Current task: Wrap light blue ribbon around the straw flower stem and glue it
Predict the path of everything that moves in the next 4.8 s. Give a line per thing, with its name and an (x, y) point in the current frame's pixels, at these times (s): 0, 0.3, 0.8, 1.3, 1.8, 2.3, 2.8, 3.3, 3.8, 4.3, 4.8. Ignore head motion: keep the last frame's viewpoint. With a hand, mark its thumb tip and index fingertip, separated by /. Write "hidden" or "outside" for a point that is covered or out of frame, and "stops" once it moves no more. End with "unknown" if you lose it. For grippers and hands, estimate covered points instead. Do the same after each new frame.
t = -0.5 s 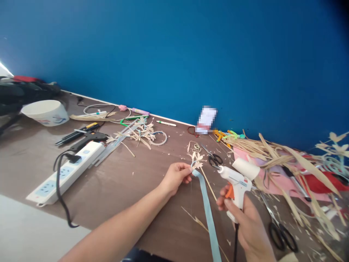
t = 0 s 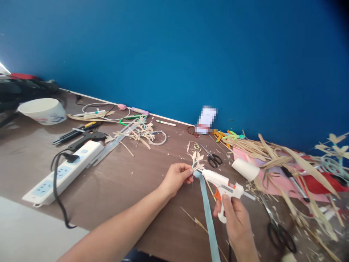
right hand: (224, 196)/(220, 210) (221, 194)/(216, 204) (218, 195)/(215, 199) (218, 197)/(217, 189) (216, 198)/(216, 191) (215, 198)/(215, 191) (219, 199)/(218, 192) (223, 196)/(219, 192) (222, 199)/(219, 190) stops

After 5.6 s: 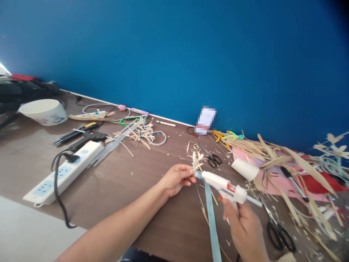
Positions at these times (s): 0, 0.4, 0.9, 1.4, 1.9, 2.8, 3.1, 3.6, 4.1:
light blue ribbon: (212, 216) (211, 216) (213, 221) (215, 217) (217, 217) (217, 216) (216, 217) (215, 220) (217, 235)
white hot glue gun: (226, 188) (224, 188) (220, 187) (283, 207) (267, 200) (251, 190) (248, 193) stops
right hand: (225, 201)/(222, 193) (223, 201)/(222, 195) (222, 202)/(221, 195) (283, 210)/(273, 208) (263, 202)/(259, 199) (256, 194)/(248, 190) (253, 207)/(250, 201) (200, 177)/(197, 176) (198, 179)/(194, 175)

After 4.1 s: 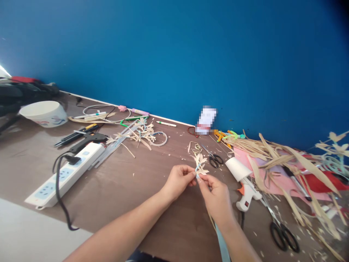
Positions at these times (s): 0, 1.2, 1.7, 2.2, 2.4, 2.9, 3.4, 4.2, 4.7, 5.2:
straw flower with thin stem: (200, 165) (206, 167) (206, 168) (205, 169) (200, 168) (198, 165) (196, 164) (197, 166) (197, 166) (202, 169)
light blue ribbon: (220, 237) (220, 236) (219, 237) (220, 239) (219, 236) (222, 229) (223, 224) stops
left hand: (198, 173)/(199, 175) (199, 182)/(207, 173) (202, 177)/(205, 174) (202, 180)/(204, 180) (203, 181)/(203, 180) (200, 175)/(198, 175) (199, 174)/(197, 176) (199, 175)/(196, 176) (199, 175)/(197, 176) (202, 180)/(200, 181)
right hand: (200, 179)/(196, 176) (204, 181)/(199, 175) (204, 184)/(199, 176) (206, 189)/(199, 178) (206, 189)/(199, 179) (204, 182)/(198, 176) (203, 179)/(196, 177) (204, 182)/(196, 180) (204, 181)/(199, 181) (204, 178)/(204, 180)

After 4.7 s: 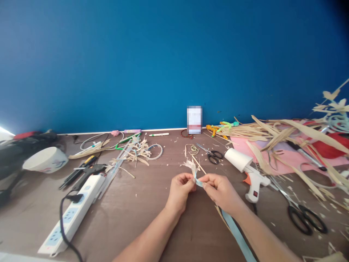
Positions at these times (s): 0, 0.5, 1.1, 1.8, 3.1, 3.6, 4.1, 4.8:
straw flower with thin stem: (193, 170) (198, 171) (206, 176) (202, 172) (207, 174) (205, 173) (203, 172) (201, 171)
light blue ribbon: (230, 222) (230, 222) (229, 219) (229, 220) (235, 235) (232, 225) (231, 223) (232, 227)
left hand: (197, 178)/(195, 180) (201, 183)/(200, 184) (202, 182)/(201, 184) (199, 179)/(197, 183) (197, 183)/(201, 182) (201, 182)/(199, 182) stops
right hand: (202, 183)/(198, 185) (202, 180)/(203, 182) (202, 180)/(205, 181) (201, 177)/(199, 178) (201, 178)/(202, 181) stops

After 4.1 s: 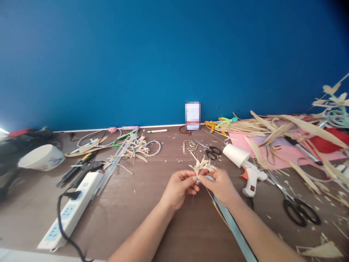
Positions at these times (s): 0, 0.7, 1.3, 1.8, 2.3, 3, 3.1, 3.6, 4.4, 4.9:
straw flower with thin stem: (201, 167) (199, 166) (198, 168) (198, 167) (196, 166) (188, 164) (187, 163) (184, 162) (175, 158) (181, 159)
light blue ribbon: (228, 217) (229, 220) (227, 219) (227, 221) (227, 223) (231, 230) (230, 229) (190, 173) (179, 197) (205, 214)
left hand: (199, 177)/(199, 177) (197, 176)/(195, 178) (197, 176)/(196, 179) (196, 176)/(196, 178) (196, 175)/(195, 177) (191, 173)/(190, 173) (191, 172)/(190, 173) (188, 171)/(189, 172) (181, 165)/(182, 167) (185, 168)/(186, 171)
right hand: (199, 176)/(200, 179) (197, 176)/(198, 179) (197, 175)/(199, 179) (197, 175)/(199, 179) (196, 176)/(198, 179) (195, 182)/(189, 179) (194, 183)/(189, 179) (196, 193)/(189, 178) (189, 242)/(180, 221) (190, 176)/(190, 171)

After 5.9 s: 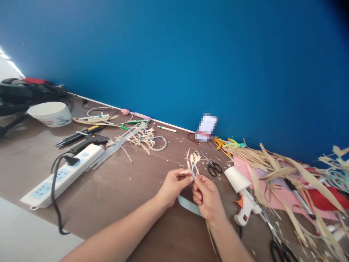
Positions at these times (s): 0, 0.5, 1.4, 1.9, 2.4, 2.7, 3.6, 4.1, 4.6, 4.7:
straw flower with thin stem: (193, 163) (191, 164) (193, 164) (193, 165) (194, 167) (194, 167) (189, 169) stops
light blue ribbon: (189, 206) (187, 201) (188, 204) (188, 203) (189, 202) (190, 202) (193, 202) (189, 198) (191, 204) (191, 203)

